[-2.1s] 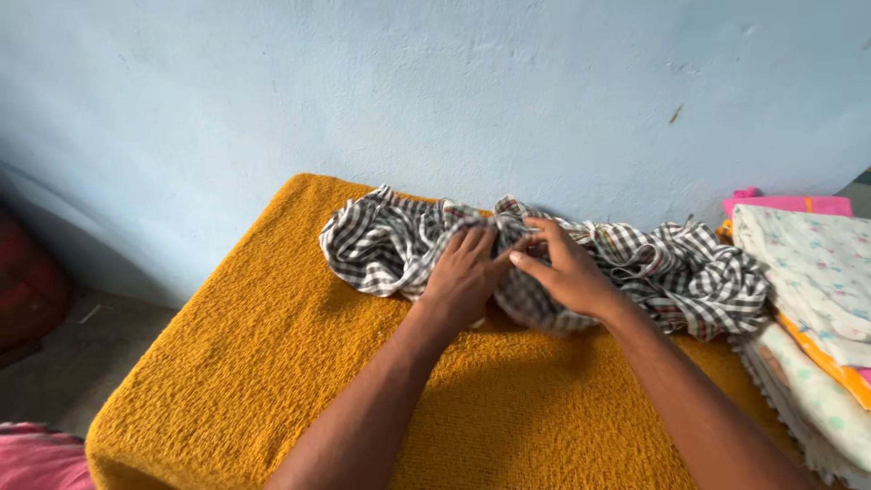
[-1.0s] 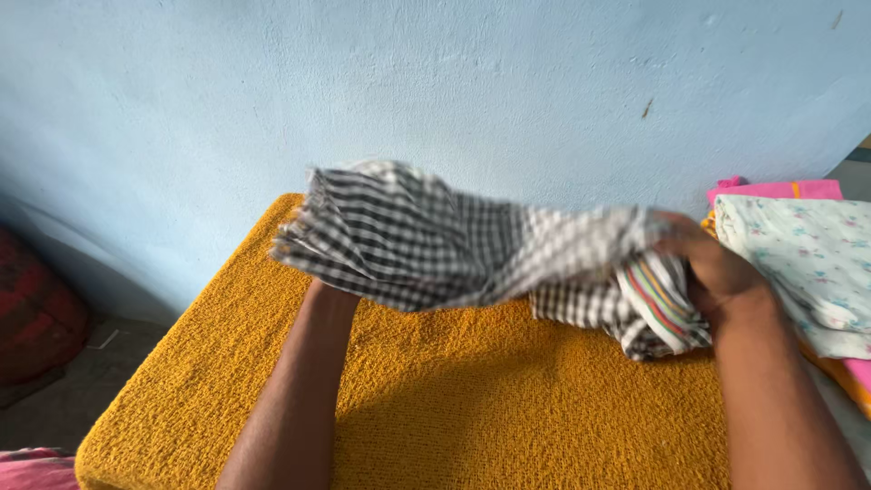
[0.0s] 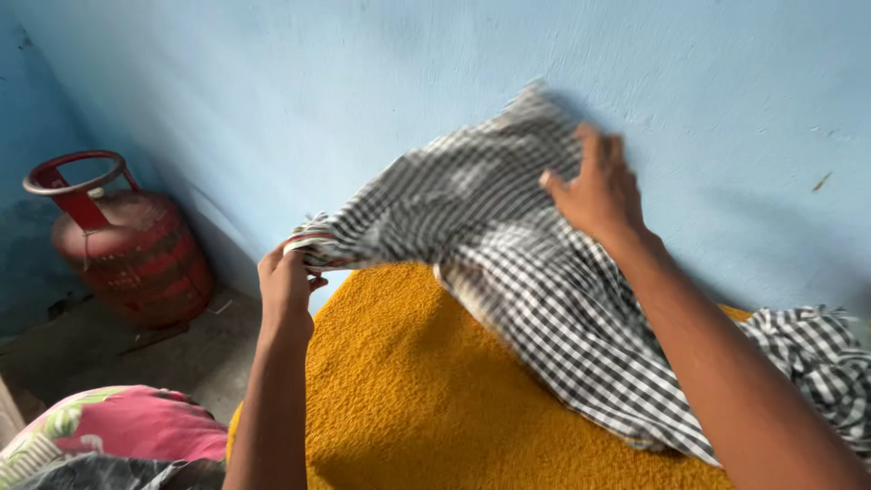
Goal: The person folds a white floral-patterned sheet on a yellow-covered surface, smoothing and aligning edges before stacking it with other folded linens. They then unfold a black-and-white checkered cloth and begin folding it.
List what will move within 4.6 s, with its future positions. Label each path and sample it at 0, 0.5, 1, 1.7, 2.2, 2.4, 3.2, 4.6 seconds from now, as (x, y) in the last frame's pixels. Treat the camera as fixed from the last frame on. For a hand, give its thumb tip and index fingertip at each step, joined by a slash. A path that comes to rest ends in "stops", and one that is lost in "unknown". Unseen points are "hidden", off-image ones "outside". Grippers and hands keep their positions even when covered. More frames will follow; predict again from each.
black-and-white checkered cloth: (558, 293) (532, 280) (527, 368) (537, 345) (563, 426) (580, 433) (571, 442) (556, 387)
left hand: (298, 245)/(322, 235) (163, 233)/(182, 223) (365, 322)/(348, 294) (656, 351)/(629, 302) (625, 370)/(626, 328) (632, 360)/(632, 331) (633, 306)/(646, 303) outside
right hand: (548, 179)/(582, 136) (553, 306)/(541, 297) (569, 354)/(566, 337) (773, 323)/(809, 286) (745, 419)/(777, 388) outside (808, 371)/(783, 359) (765, 382)/(767, 371)

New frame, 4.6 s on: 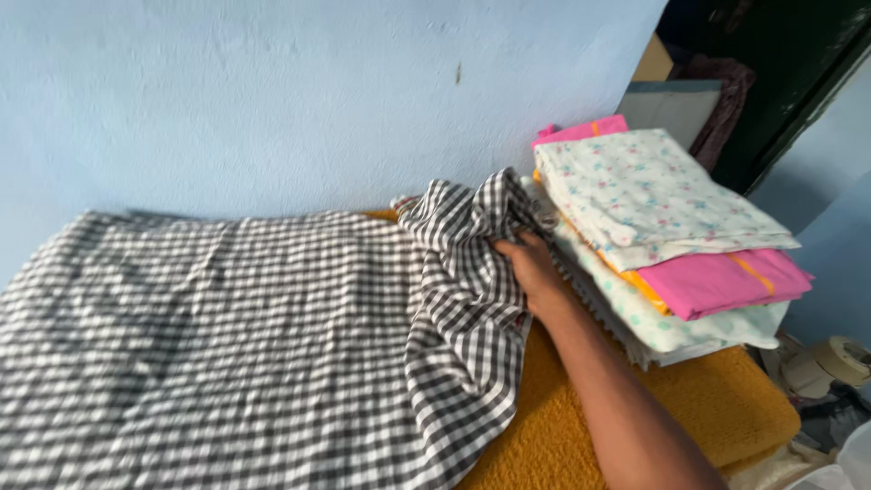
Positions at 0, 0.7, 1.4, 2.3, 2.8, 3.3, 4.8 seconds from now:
black-and-white checkered cloth: (354, 340) (359, 354) (428, 272) (367, 277) (410, 283) (430, 290) (420, 357)
left hand: (491, 417)/(482, 424) (374, 243)/(381, 233) (424, 150)/(409, 120) (480, 235)/(500, 204) (497, 401)/(520, 372) (516, 414)/(526, 403) (397, 319)/(385, 278)
right hand: (491, 245)/(495, 234) (583, 200)/(528, 195) (763, 54)/(738, 19) (683, 32)/(667, 45) (805, 215)/(780, 226) outside (401, 231)/(412, 202)

